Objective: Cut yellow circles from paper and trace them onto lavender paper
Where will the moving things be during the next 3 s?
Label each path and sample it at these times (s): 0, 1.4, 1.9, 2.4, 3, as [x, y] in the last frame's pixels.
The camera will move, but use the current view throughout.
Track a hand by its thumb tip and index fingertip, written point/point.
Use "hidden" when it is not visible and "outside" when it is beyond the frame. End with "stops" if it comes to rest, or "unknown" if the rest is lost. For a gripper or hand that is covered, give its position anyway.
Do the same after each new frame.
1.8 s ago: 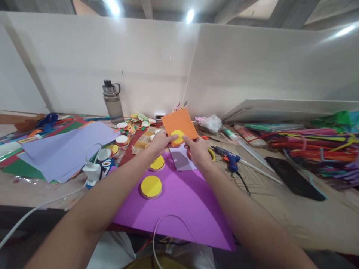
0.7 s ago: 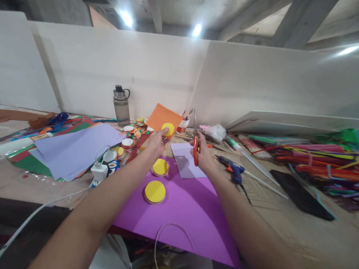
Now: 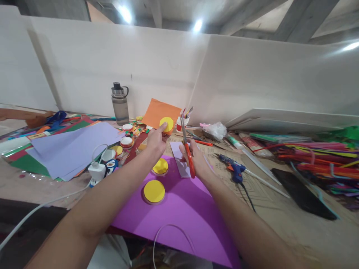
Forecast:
yellow paper circle: [166, 124] [174, 129] stops
orange paper sheet: [162, 115] [168, 119] [171, 119] [172, 118] [175, 119]
left hand: [167, 120]/[164, 119] [174, 124]/[173, 123] [179, 126]/[175, 126] stops

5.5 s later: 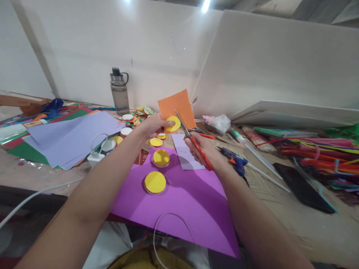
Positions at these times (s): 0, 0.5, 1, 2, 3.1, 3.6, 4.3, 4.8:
red-handled scissors: [190, 137] [189, 137] [196, 136] [208, 135] [217, 133] [193, 136] [188, 141] [191, 139]
yellow paper circle: [173, 123] [173, 124] [158, 111] [182, 135] [188, 127] [166, 115] [165, 113] [175, 119]
orange paper sheet: [177, 110] [177, 111] [156, 99] [193, 123] [204, 119] [174, 106] [172, 102] [182, 106]
left hand: [178, 125]/[176, 119] [178, 124]/[177, 120] [160, 110]/[159, 108] [183, 135]/[185, 132] [192, 129]/[187, 129] [169, 115]/[165, 116] [168, 113]/[165, 114] [178, 118]/[175, 121]
right hand: [184, 142]/[187, 144] [184, 141]/[184, 142] [189, 136]/[190, 137] [192, 132]/[197, 123] [201, 127]/[200, 122] [184, 137]/[185, 132] [181, 139]/[186, 147] [183, 137]/[186, 143]

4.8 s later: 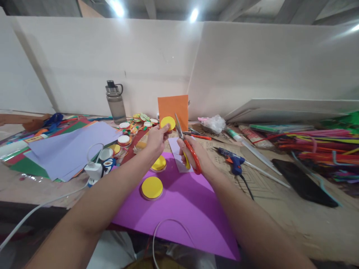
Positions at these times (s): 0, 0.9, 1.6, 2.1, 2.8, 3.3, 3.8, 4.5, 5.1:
orange paper sheet: [173, 112] [178, 113] [180, 112] [182, 114] [184, 116] [183, 116] [180, 121] [177, 122] [173, 121]
left hand: [171, 124]/[168, 126] [175, 124]/[172, 126] [175, 123]/[171, 125] [176, 124]/[170, 125] [175, 125]/[169, 126] [173, 125]/[165, 126] [169, 129]/[164, 129] [166, 130]/[161, 129] [164, 127]/[160, 126]
right hand: [176, 142]/[180, 146] [179, 140]/[181, 143] [178, 140]/[181, 143] [178, 138]/[183, 144] [178, 139]/[186, 146] [178, 140]/[187, 149] [176, 143]/[183, 149] stops

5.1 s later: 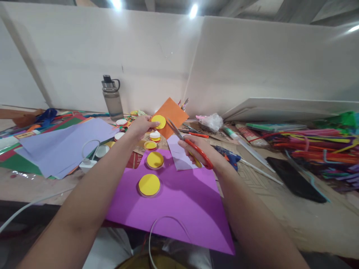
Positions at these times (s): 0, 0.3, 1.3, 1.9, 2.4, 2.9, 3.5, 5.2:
red-handled scissors: [185, 141] [185, 141] [183, 142] [197, 131] [202, 129] [199, 126] [184, 137] [185, 135]
yellow paper circle: [159, 122] [162, 127] [166, 133] [172, 134] [183, 133] [177, 124] [170, 119] [170, 120]
orange paper sheet: [171, 117] [175, 121] [180, 129] [177, 145] stops
left hand: [161, 125]/[157, 124] [164, 129]/[162, 127] [167, 138]/[164, 135] [172, 139]/[172, 136] [184, 132]/[180, 133] [181, 126]/[177, 124] [176, 120]/[170, 118] [177, 120]/[172, 117]
right hand: [178, 143]/[182, 148] [178, 141]/[184, 148] [175, 143]/[182, 149] [185, 130]/[190, 130] [187, 131]/[193, 126] [186, 130]/[192, 121] [176, 137]/[175, 134] [177, 136]/[176, 136]

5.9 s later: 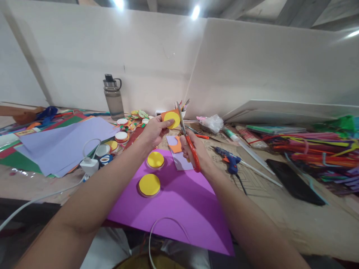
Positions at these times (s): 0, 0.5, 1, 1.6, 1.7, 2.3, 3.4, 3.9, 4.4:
red-handled scissors: [186, 136] [186, 136] [186, 135] [186, 138] [187, 139] [186, 140] hidden [193, 133] [187, 137]
yellow paper circle: [172, 120] [172, 121] [170, 121] [167, 123] [166, 125] [166, 127] [192, 134] [173, 120] [174, 120]
left hand: [178, 120]/[174, 118] [177, 122]/[175, 118] [175, 122]/[173, 119] [170, 126]/[170, 122] [169, 128]/[169, 124] [168, 131]/[168, 126] [193, 134]/[191, 134] [177, 119]/[172, 121] [177, 119]/[171, 121]

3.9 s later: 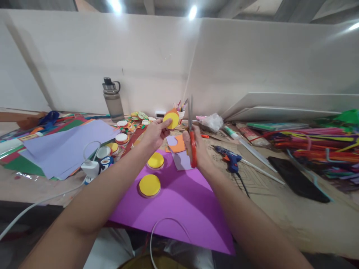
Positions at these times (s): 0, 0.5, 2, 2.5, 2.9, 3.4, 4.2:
red-handled scissors: [191, 133] [185, 137] [186, 137] [185, 136] [186, 137] [187, 140] [198, 131]
yellow paper circle: [171, 120] [171, 121] [171, 123] [169, 124] [167, 125] stops
left hand: [175, 119]/[170, 121] [175, 119]/[169, 121] [175, 121]/[170, 123] [173, 122]/[168, 124] [171, 125]/[165, 125] [169, 128]/[166, 127] [169, 128]/[165, 128]
right hand: [183, 131]/[181, 128] [176, 137]/[176, 136] [177, 137]/[178, 138] [177, 139]/[182, 143] [178, 141]/[182, 143] [181, 143]/[188, 147] [187, 132]/[189, 128]

